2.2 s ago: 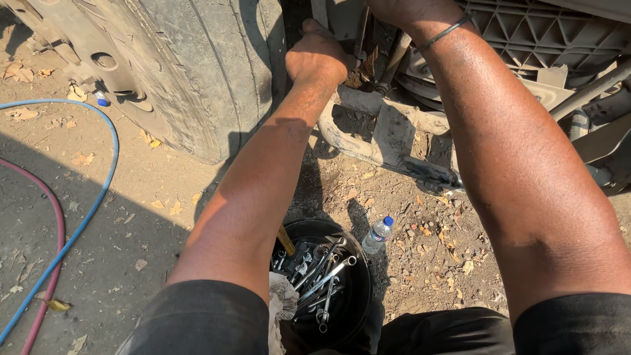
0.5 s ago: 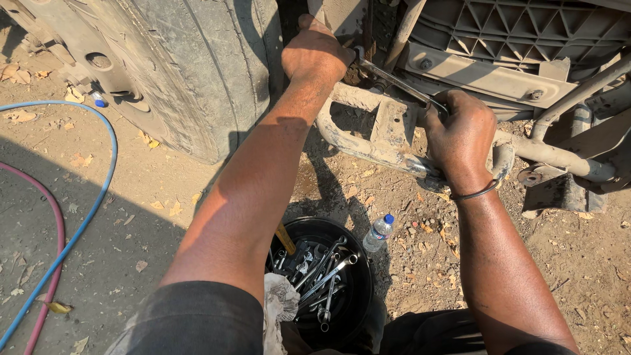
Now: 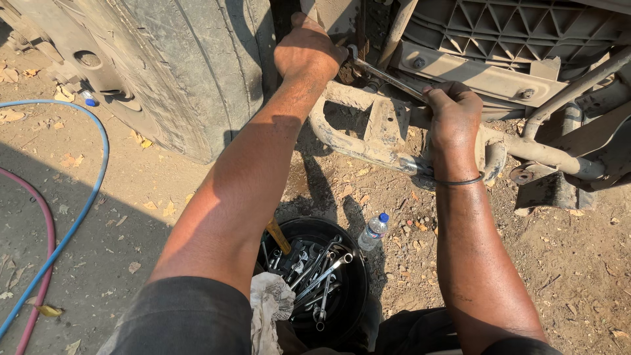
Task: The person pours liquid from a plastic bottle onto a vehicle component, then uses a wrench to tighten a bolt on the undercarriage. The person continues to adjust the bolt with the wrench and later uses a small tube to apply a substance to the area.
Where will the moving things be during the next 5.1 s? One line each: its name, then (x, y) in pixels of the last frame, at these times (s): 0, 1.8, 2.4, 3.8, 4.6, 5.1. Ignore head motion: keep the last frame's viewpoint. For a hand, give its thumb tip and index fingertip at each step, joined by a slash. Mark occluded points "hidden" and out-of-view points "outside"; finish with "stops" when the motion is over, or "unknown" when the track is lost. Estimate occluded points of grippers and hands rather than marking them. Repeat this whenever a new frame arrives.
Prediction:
long steel combination wrench: (396, 83) (383, 22) (395, 82) hidden hidden (401, 61)
left hand: (347, 49)/(298, 27) (339, 50)/(293, 21) (341, 48)/(297, 23) (334, 53)/(291, 26) (328, 51)/(291, 23) (338, 47)/(292, 24)
right hand: (433, 88)/(431, 89) outside (429, 106)/(442, 107) unknown

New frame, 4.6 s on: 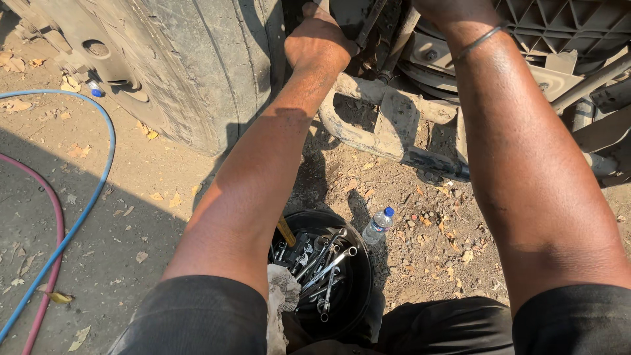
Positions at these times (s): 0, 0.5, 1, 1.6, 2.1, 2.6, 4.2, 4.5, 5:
long steel combination wrench: hidden (420, 55) (415, 47) hidden hidden (400, 12) hidden (355, 6) (371, 1)

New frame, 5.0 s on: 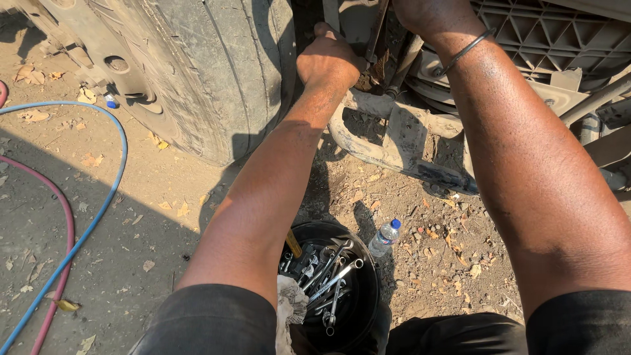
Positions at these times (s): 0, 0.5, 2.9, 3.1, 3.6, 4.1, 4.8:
long steel combination wrench: (379, 22) hidden hidden (424, 69) (425, 70) (425, 65) (381, 38)
left hand: (348, 65)/(310, 28) (355, 59)/(318, 36) (357, 61)/(319, 36) (360, 58)/(316, 35) (359, 57)/(319, 38) (358, 61)/(317, 40) (357, 64)/(319, 43)

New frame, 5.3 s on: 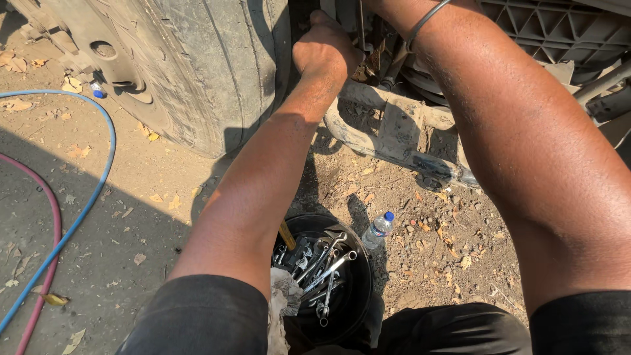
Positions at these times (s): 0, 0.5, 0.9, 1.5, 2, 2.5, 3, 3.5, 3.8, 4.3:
long steel combination wrench: (400, 49) (412, 68) (421, 83) (419, 84) (439, 91) (453, 97) (447, 107) (460, 101) (456, 100) (426, 95)
left hand: (358, 51)/(313, 24) (355, 53)/(317, 25) (359, 49)/(315, 22) (362, 48)/(312, 20) (373, 55)/(332, 45) (366, 63)/(328, 42) (364, 66)/(343, 49) (372, 69)/(356, 53) (379, 67)/(348, 48) (367, 58)/(323, 25)

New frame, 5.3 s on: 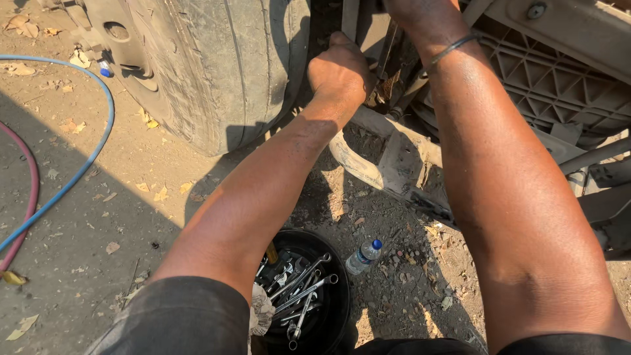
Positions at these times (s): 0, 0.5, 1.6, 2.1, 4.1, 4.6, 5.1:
long steel combination wrench: hidden hidden (434, 117) (432, 117) (423, 50) hidden hidden
left hand: (360, 72)/(332, 48) (382, 78)/(342, 50) (386, 82)/(348, 56) (386, 78)/(345, 56) (373, 80)/(341, 56) (377, 76)/(343, 54) (376, 79)/(348, 50)

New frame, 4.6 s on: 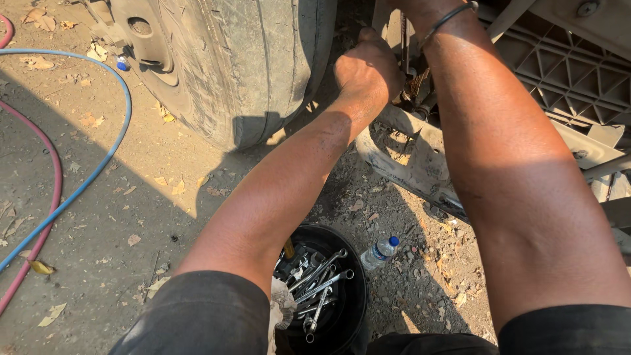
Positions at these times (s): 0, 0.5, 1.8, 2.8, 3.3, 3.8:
long steel combination wrench: hidden hidden (458, 119) (478, 112) hidden hidden
left hand: (393, 71)/(360, 43) (390, 74)/(364, 40) (408, 77)/(379, 55) (407, 77)/(370, 47) (405, 71)/(367, 40) (401, 77)/(368, 46)

